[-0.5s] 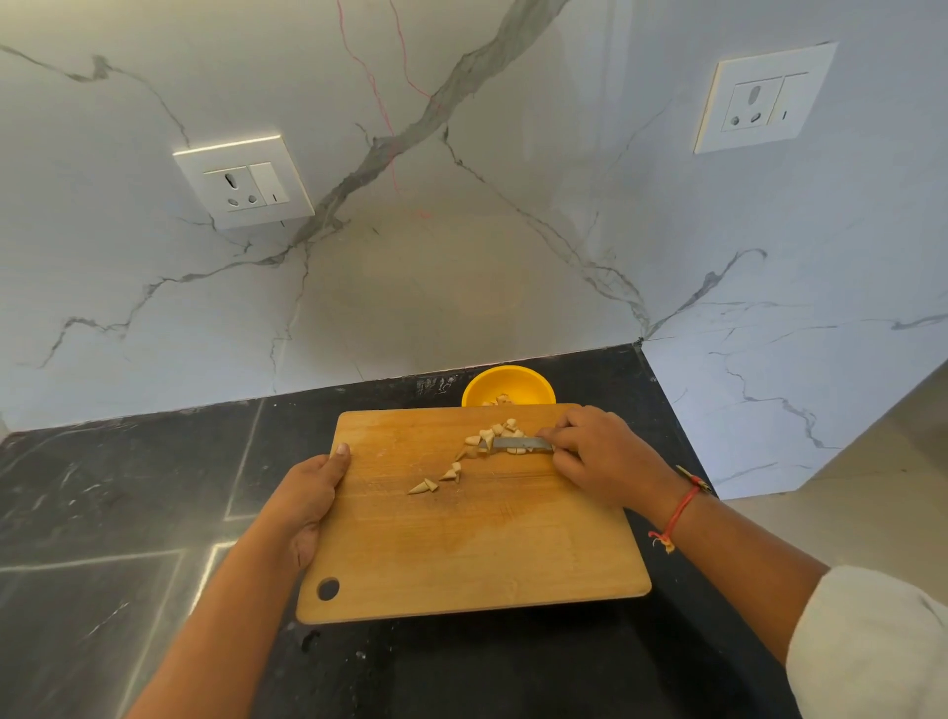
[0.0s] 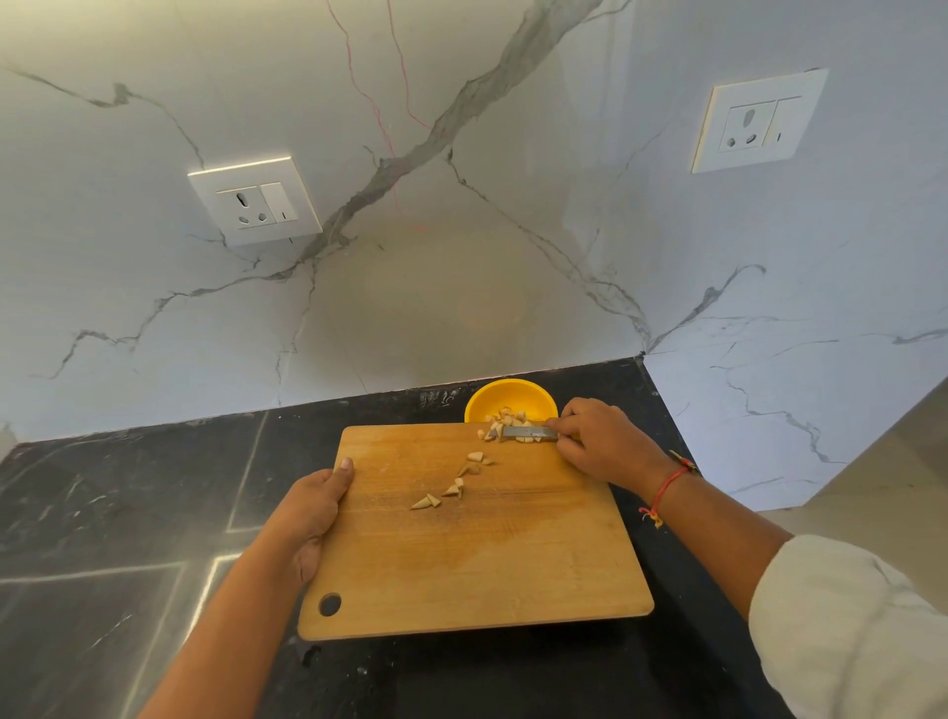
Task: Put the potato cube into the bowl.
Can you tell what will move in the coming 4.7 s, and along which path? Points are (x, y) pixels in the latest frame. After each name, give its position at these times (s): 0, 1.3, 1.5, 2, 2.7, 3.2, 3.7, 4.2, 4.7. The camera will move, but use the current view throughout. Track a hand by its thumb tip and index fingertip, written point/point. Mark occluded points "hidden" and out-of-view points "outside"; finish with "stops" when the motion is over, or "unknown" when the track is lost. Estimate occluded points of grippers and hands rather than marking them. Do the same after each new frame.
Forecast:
small kitchen knife: (548, 433) (539, 417) (509, 445) (528, 410) (524, 427) (522, 446) (531, 419) (463, 506) (524, 432)
chopped potato pieces: (495, 436) (459, 466) (461, 461) (449, 481) (449, 481) (449, 481) (449, 481) (446, 484) (501, 414)
right hand: (557, 432)/(542, 422) (544, 417)/(531, 418) (521, 440)/(503, 428) (539, 408)/(531, 409) (534, 423)/(522, 423) (532, 447)/(517, 434) (543, 422)/(527, 413) (475, 503)/(457, 483) (533, 428)/(524, 426)

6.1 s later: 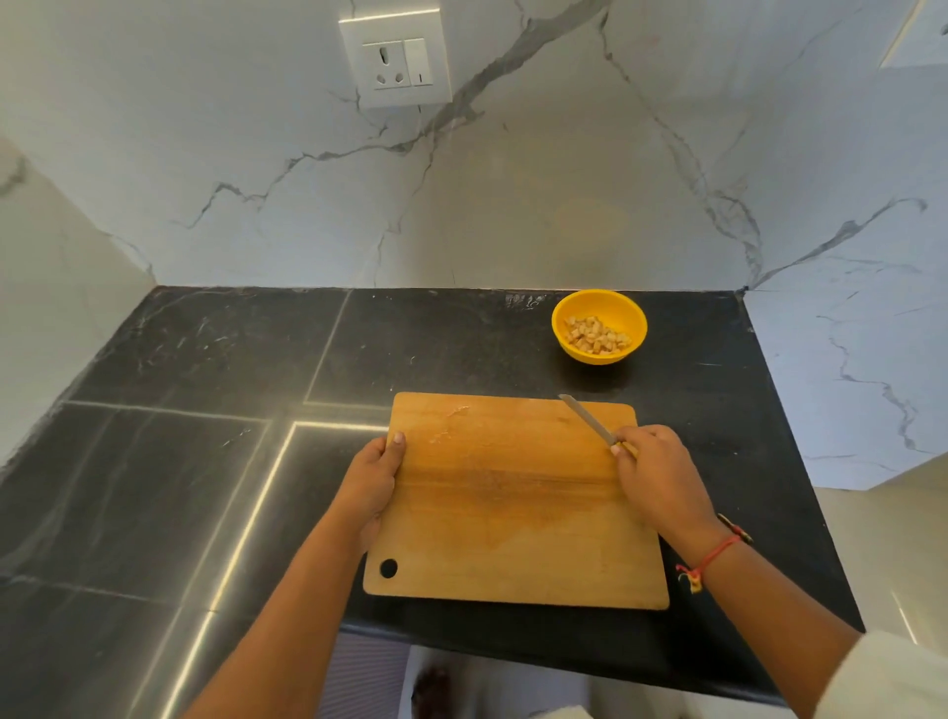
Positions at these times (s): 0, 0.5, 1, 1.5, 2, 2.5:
small kitchen knife: (604, 433) (605, 423) (565, 446) stops
left hand: (404, 432)/(415, 449) (471, 460)/(411, 412) (485, 469)/(468, 425) (492, 475)/(469, 426) (522, 441)/(530, 431) (537, 399)/(541, 397)
right hand: (620, 443)/(611, 433) (621, 433)/(614, 423) (589, 464)/(579, 446) (585, 472)/(571, 445) (585, 459)/(566, 443) (583, 456)/(569, 436)

